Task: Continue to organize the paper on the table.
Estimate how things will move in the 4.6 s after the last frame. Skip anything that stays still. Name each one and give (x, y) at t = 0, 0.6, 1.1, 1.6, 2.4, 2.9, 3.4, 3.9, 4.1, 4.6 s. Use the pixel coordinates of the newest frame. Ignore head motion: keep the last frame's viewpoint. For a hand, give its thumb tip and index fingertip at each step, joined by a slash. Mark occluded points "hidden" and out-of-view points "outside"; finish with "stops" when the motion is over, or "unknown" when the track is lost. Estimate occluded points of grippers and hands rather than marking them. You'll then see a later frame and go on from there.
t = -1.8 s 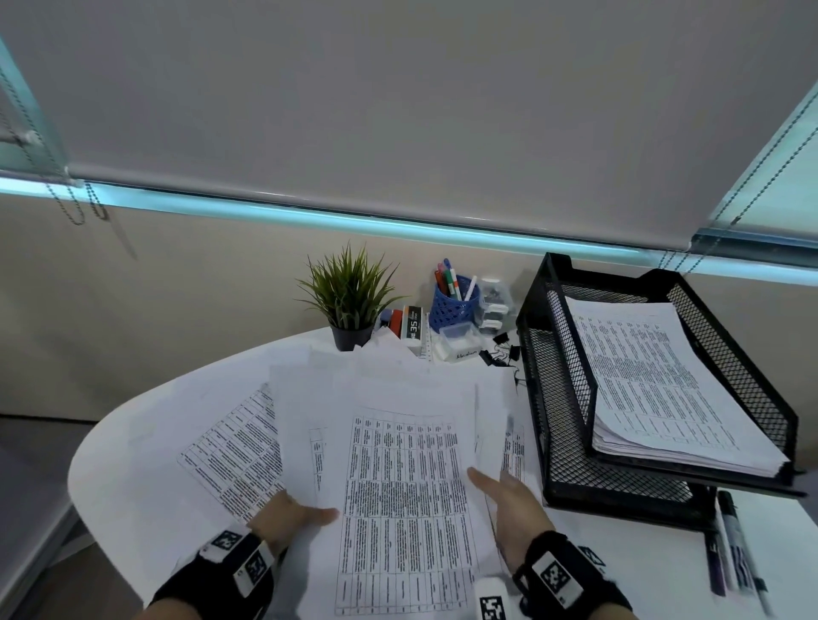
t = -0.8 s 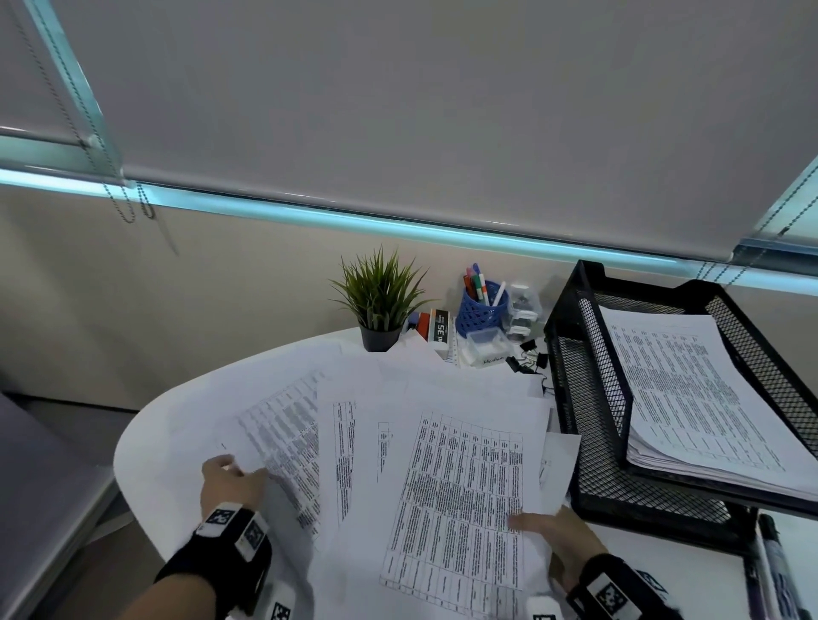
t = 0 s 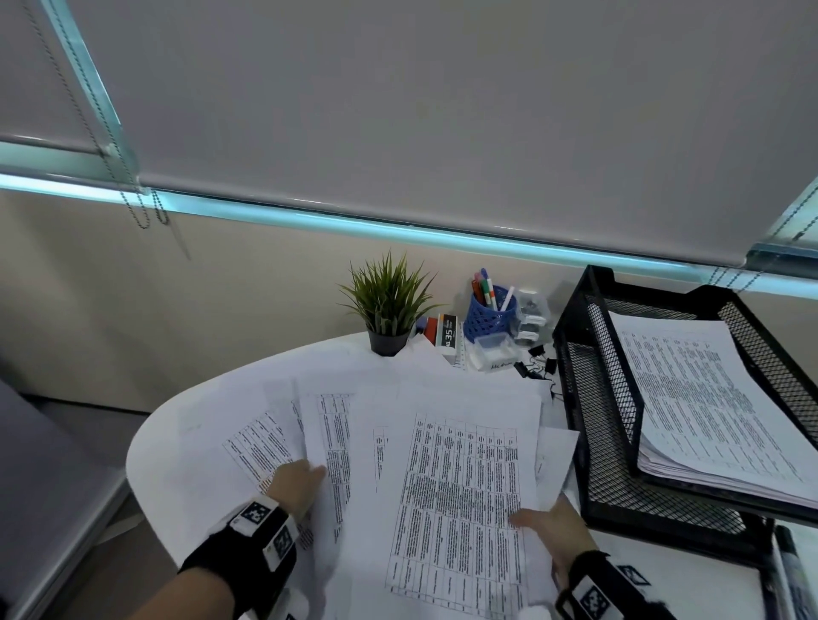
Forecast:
stack of printed papers: (445, 499) (426, 492) (413, 480) (430, 499) (453, 410) (466, 371) (478, 383) (482, 388) (482, 386) (488, 378)
left hand: (321, 466)/(316, 480) (375, 496)/(349, 514) (361, 530)/(346, 492) (368, 530)/(366, 497) (387, 439)/(382, 385) (416, 395)/(399, 350) (426, 381)/(413, 335) (431, 369)/(423, 327) (449, 361)/(428, 319) (453, 356)/(431, 324)
right hand: (511, 522)/(514, 489) (521, 499)/(508, 460) (481, 493)/(485, 472) (473, 515)/(488, 508) (510, 452)/(531, 434) (516, 404)/(547, 361) (527, 393)/(552, 354) (541, 369)/(564, 340) (532, 370)/(558, 335) (525, 372)/(552, 348)

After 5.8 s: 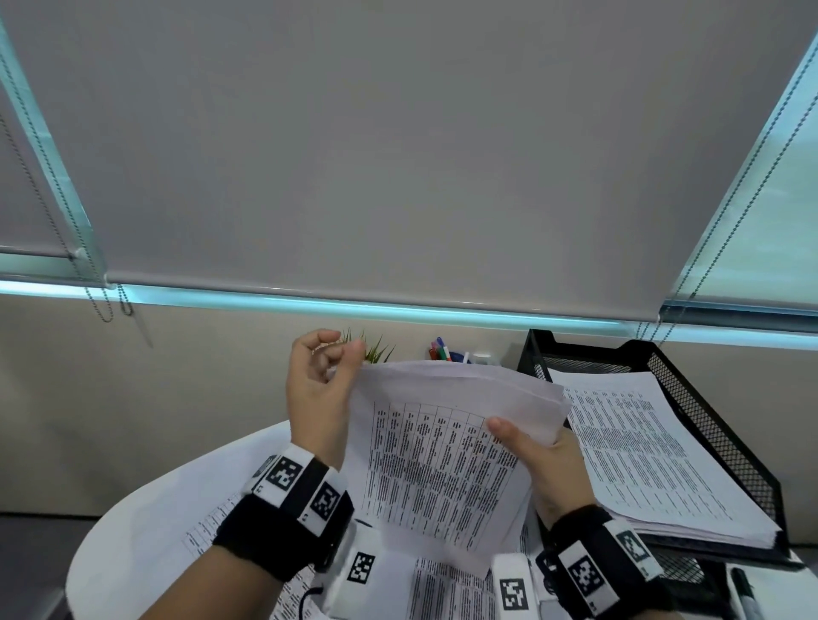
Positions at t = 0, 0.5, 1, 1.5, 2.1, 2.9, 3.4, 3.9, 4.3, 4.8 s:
stack of printed papers: (441, 460) (446, 467) (440, 467) (440, 466) (440, 469) (447, 473) (445, 474) (455, 481) (445, 493) (447, 545)
left hand: (367, 342)/(344, 335) (405, 467)/(393, 431) (403, 465)/(392, 432) (403, 465)/(390, 432) (403, 483)/(391, 445) (386, 504)/(378, 475) (370, 496)/(369, 468) (383, 504)/(377, 490) (375, 513)/(376, 493) (385, 548)/(384, 521)
right hand: (487, 428)/(497, 408) (538, 402)/(517, 419) (542, 379)/(524, 413) (510, 431)/(515, 402) (467, 488)/(487, 435) (457, 505)/(500, 480) (454, 504)/(482, 475) (465, 513)/(495, 462) (468, 480)/(489, 462) (515, 572)/(509, 553)

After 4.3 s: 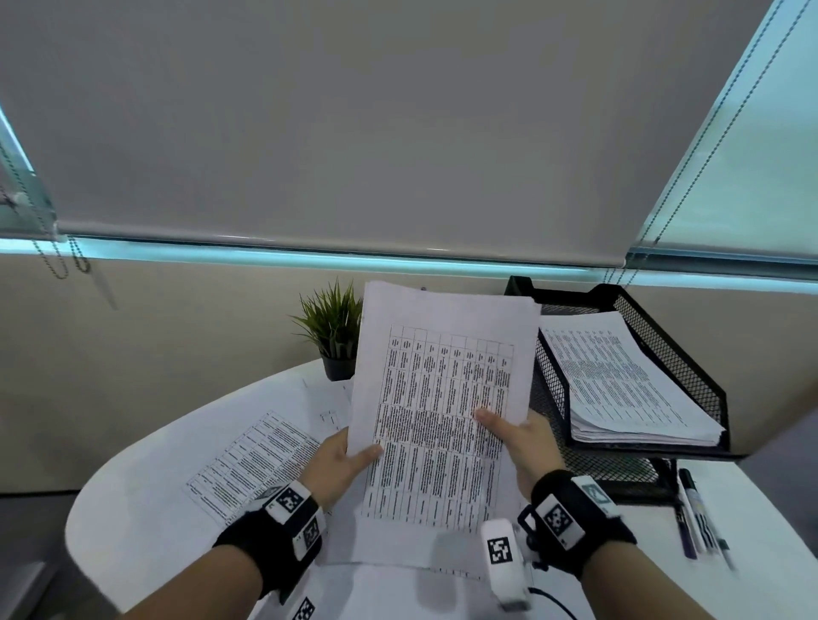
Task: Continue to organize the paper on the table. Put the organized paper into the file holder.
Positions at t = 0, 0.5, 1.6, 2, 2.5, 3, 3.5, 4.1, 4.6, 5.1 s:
stack of printed papers: (438, 428) (440, 475) (579, 495) (575, 482) (570, 479) (574, 468) stops
second stack of printed papers: hidden hidden (474, 488) (474, 488) (474, 488) (474, 488) (454, 498) (453, 505) (442, 506) (427, 513)
printed sheet with table: (252, 469) (252, 469) (252, 469) (252, 469) (252, 469) (252, 469) (259, 492) (327, 481) (407, 505) (416, 515)
left hand: (384, 443)/(382, 427) (392, 474)/(387, 453) (567, 521)/(559, 487) (559, 489)/(549, 473) (555, 476)/(555, 484) (433, 497)/(380, 460) (383, 505)/(352, 460) (403, 510)/(393, 480) (489, 590)/(471, 545) (306, 489)/(242, 472)
right hand: (472, 405)/(486, 392) (508, 485)/(501, 470) (677, 510)/(665, 491) (667, 499)/(663, 479) (649, 477)/(662, 483) (520, 515)/(531, 504) (499, 537)/(527, 492) (501, 547)/(490, 522) (484, 520)/(485, 521) (499, 517)/(498, 521)

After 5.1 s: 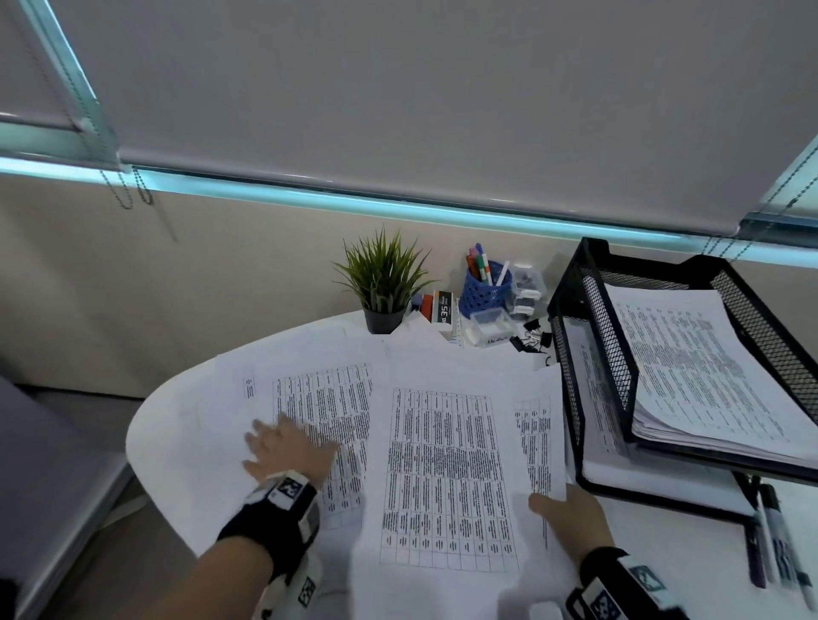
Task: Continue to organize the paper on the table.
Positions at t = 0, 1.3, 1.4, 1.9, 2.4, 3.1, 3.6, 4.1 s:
second stack of printed papers: (454, 483) (404, 469) (397, 474) (355, 465) (357, 463) (361, 459) (385, 463) (419, 454)
printed sheet with dense text: hidden hidden (518, 489) (518, 489) (494, 504) (492, 505) (517, 337) (393, 432)
left hand: (335, 438)/(277, 412) (330, 435)/(314, 437) (352, 455)/(342, 448) (305, 460)/(300, 455) (302, 459)/(296, 452) (312, 450)/(295, 439) (339, 449)/(321, 426) (332, 416)/(327, 433)
right hand: (532, 500)/(530, 504) (492, 492)/(489, 445) (473, 490)/(477, 449) (501, 503)/(551, 446) (510, 499)/(553, 458) (538, 489)/(546, 479) (618, 347)/(622, 327) (491, 447)/(509, 416)

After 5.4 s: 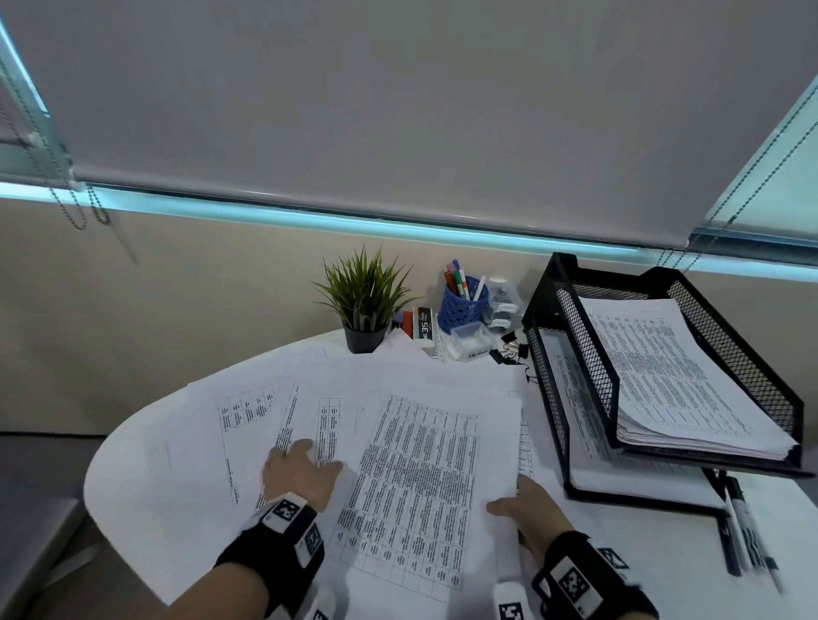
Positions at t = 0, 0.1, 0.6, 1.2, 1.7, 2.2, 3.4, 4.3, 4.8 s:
second stack of printed papers: (415, 492) (406, 493) (384, 487) (353, 481) (350, 481) (357, 476) (394, 477) (413, 429) (423, 353)
printed sheet with dense text: (412, 492) (404, 494) (381, 492) (356, 483) (350, 484) (356, 481) hidden hidden hidden
printed sheet with text columns: hidden (508, 461) (508, 461) (508, 461) (497, 471) (549, 387) (429, 477) (422, 452) hidden
left hand: (336, 458)/(312, 437) (326, 453)/(290, 435) (348, 471)/(305, 468) (313, 483)/(286, 481) (314, 484)/(287, 477) (315, 473)/(294, 454) (361, 467)/(331, 467) (376, 449)/(361, 405) (383, 386)/(368, 342)
right hand: (486, 514)/(484, 493) (482, 511)/(485, 491) (467, 503)/(450, 463) (499, 491)/(518, 467) (535, 472)/(525, 461) (639, 364)/(624, 360) (484, 533)/(491, 544) (483, 473)/(471, 437) (484, 404)/(493, 369)

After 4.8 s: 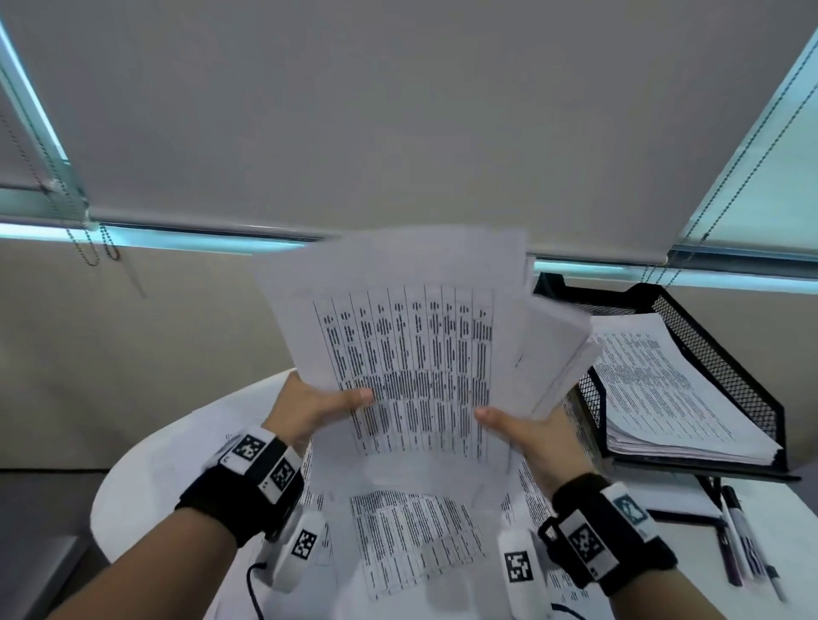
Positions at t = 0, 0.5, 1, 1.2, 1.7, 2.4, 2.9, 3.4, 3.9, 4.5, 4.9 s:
second stack of printed papers: (415, 371) (426, 396) (437, 408) (440, 404) (448, 405) (446, 418) (445, 417) (448, 420) (450, 423) (451, 438) (475, 459)
left hand: (378, 402)/(364, 363) (374, 400)/(371, 364) (396, 410)/(391, 370) (403, 408)/(390, 371) (412, 383)/(395, 357) (364, 296)/(383, 321) (413, 391)/(397, 361) (419, 412)/(398, 383) (412, 461)/(385, 446) (412, 493)/(390, 468) (418, 501)/(412, 465)
right hand: (474, 416)/(483, 384) (480, 403)/(491, 375) (473, 423)/(483, 384) (464, 415)/(494, 377) (475, 402)/(492, 365) (495, 385)/(493, 357) (501, 383)/(500, 350) (557, 327)/(544, 382) (465, 458)/(495, 432) (472, 462)/(510, 451) (517, 487)/(523, 469)

